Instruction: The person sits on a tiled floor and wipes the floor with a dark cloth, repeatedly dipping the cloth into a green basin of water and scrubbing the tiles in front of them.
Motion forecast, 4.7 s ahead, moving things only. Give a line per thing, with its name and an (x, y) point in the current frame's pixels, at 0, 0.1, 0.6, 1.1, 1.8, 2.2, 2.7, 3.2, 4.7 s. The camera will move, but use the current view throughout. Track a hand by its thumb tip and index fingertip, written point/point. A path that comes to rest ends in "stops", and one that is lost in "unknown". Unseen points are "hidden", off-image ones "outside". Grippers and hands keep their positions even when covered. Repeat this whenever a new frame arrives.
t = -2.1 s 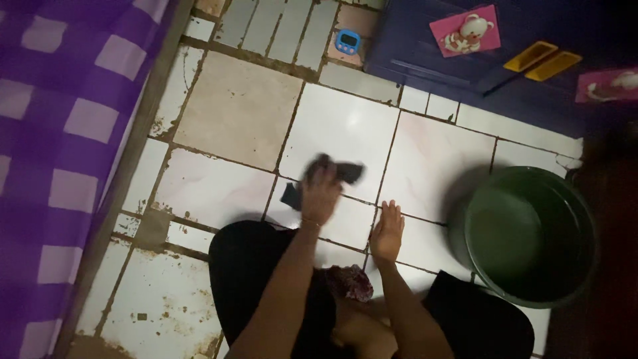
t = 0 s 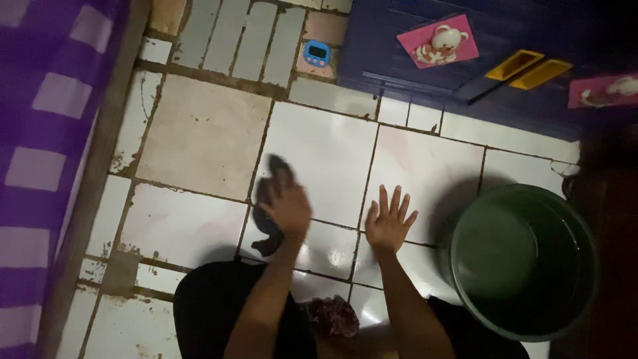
dark cloth: (270, 199) (305, 195) (283, 148) (335, 177) (266, 165) (342, 169) (264, 164) (329, 179) (280, 137)
left hand: (300, 186)/(291, 174) (329, 189)/(323, 176) (276, 155)/(285, 133) (359, 184)/(355, 168) (288, 161)/(283, 151) (364, 171)/(362, 157) (288, 161)/(280, 152) (364, 196)/(356, 172) (307, 133)/(300, 125)

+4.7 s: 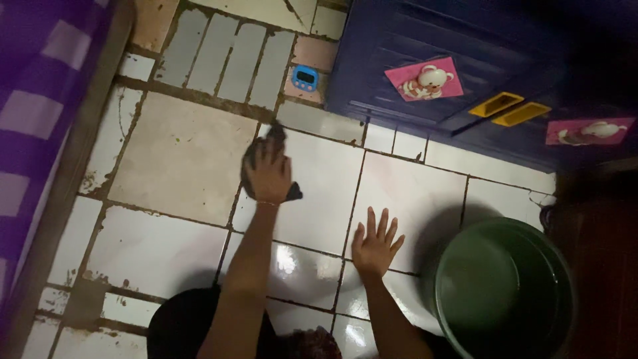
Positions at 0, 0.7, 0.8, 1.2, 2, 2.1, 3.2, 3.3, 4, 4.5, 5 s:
dark cloth: (264, 162) (341, 247) (356, 251) (334, 266) (344, 286) (349, 285) (339, 297) (331, 302) (350, 310) (376, 291) (363, 262)
left hand: (291, 158)/(285, 149) (367, 244)/(363, 231) (376, 248)/(379, 234) (305, 251)/(299, 237) (316, 271)/(309, 248) (316, 271)/(309, 248) (318, 295)/(310, 279) (321, 296)/(316, 289) (315, 307)/(313, 303) (314, 295)/(306, 299) (313, 281)/(303, 265)
right hand: (361, 225)/(371, 209) (397, 239)/(389, 222) (404, 246)/(396, 229) (313, 289)/(326, 261) (321, 299)/(337, 274) (335, 289)/(350, 265) (337, 305)/(341, 291) (338, 303)/(338, 289) (374, 303)/(381, 291) (401, 286)/(401, 273) (345, 267)/(373, 252)

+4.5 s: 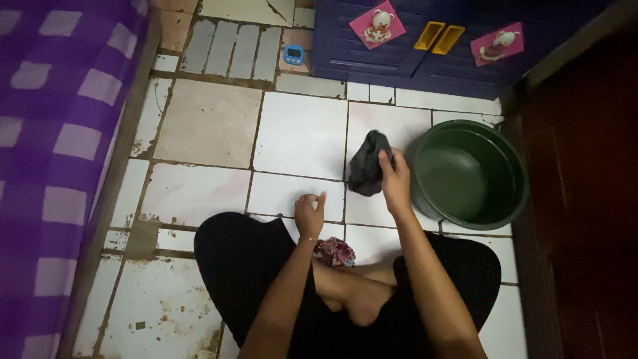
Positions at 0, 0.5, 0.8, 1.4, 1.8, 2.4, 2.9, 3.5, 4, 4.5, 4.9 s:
dark cloth: (368, 165) (360, 176) (370, 169) (328, 141) (390, 125) (367, 174) (348, 136) (380, 167) (346, 153) (382, 148) (370, 192)
left hand: (325, 195)/(319, 202) (322, 191)/(313, 180) (324, 185)/(314, 170) (324, 181)/(312, 166) (324, 180)/(313, 161) (324, 179)/(314, 161) (323, 181)/(313, 162) (324, 181)/(314, 162) (325, 180)/(314, 161) (325, 181)/(314, 162) (328, 187)/(315, 168)
right hand: (383, 152)/(383, 148) (346, 183)/(366, 167) (349, 174)/(353, 160) (304, 151)/(304, 137) (370, 124)/(374, 115) (346, 179)/(349, 167) (323, 140)/(328, 128) (358, 179)/(362, 165) (325, 161)/(325, 148) (361, 156)/(364, 142) (349, 207)/(349, 192)

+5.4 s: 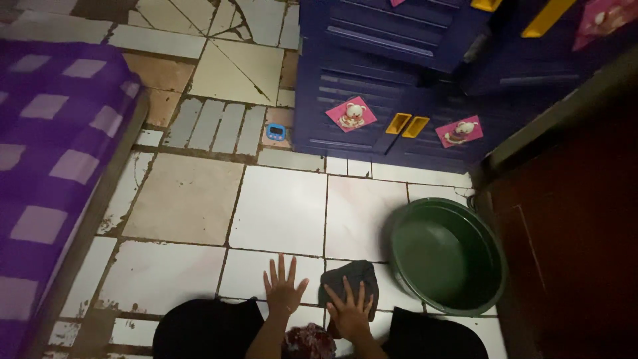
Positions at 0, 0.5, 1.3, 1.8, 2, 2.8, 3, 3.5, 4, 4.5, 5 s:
dark cloth: (348, 285) (366, 247) (359, 258) (310, 225) (325, 207) (329, 267) (362, 249) (310, 208) (372, 184) (316, 186) (333, 172)
left hand: (308, 278)/(295, 256) (310, 279)/(295, 255) (315, 275)/(295, 244) (308, 258)/(283, 233) (305, 248)/(280, 229) (297, 246)/(283, 229) (297, 246)/(283, 230) (298, 237)/(282, 221) (299, 232)/(281, 217) (300, 228)/(280, 214) (300, 226)/(279, 212)
right hand: (326, 303)/(326, 284) (343, 253)/(344, 235) (341, 262)/(342, 246) (289, 237)/(287, 225) (310, 218)/(308, 205) (317, 291)/(309, 278) (343, 258)/(342, 243) (291, 219)/(290, 206) (355, 178)/(360, 171) (302, 199)/(298, 194) (312, 172)/(316, 165)

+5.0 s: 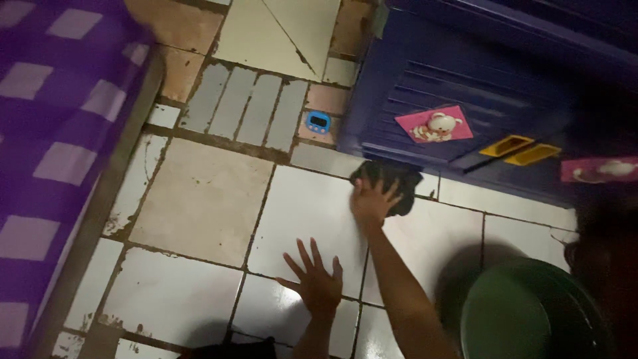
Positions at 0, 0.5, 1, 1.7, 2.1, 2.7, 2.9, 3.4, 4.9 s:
dark cloth: (387, 185) (357, 172) (390, 217) (434, 228) (372, 238) (426, 256) (379, 273) (411, 309) (340, 300)
left hand: (335, 258)/(310, 240) (335, 257)/(310, 238) (334, 255)/(309, 237) (334, 255)/(312, 237) (334, 253)/(312, 236) (337, 254)/(313, 236) (333, 254)/(313, 236) (298, 279)/(293, 258) (297, 283)/(271, 261)
right hand: (359, 182)/(365, 171) (339, 183)/(340, 170) (363, 217)/(370, 202) (412, 219)/(422, 210) (346, 240)/(348, 226) (398, 249)/(407, 238) (353, 280)/(357, 262) (384, 311)/(392, 294) (322, 323)/(319, 304)

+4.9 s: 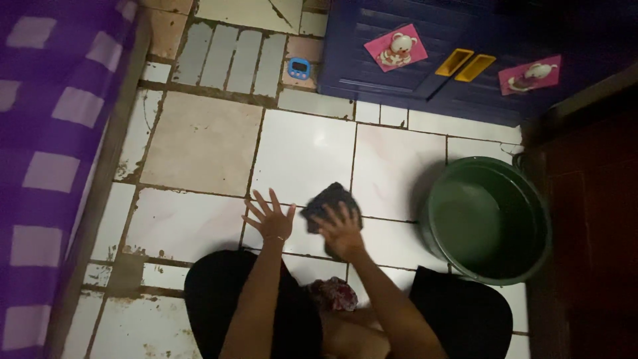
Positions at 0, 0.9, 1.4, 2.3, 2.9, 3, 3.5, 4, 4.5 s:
dark cloth: (332, 212) (332, 198) (384, 206) (391, 204) (378, 166) (393, 166) (376, 212) (376, 164) (393, 202)
left hand: (295, 206)/(270, 191) (300, 209)/(270, 187) (301, 207)/(272, 186) (336, 206)/(328, 184) (338, 200)/(329, 179) (338, 199)/(330, 178) (338, 197)/(328, 178) (332, 193)/(324, 174) (330, 192)/(323, 174)
right hand: (319, 232)/(315, 218) (313, 206)/(306, 192) (366, 214)/(366, 199) (369, 204)/(371, 189) (357, 169)/(357, 156) (370, 166)/(375, 155) (350, 217)/(356, 202) (352, 166)/(354, 153) (371, 205)/(377, 192)

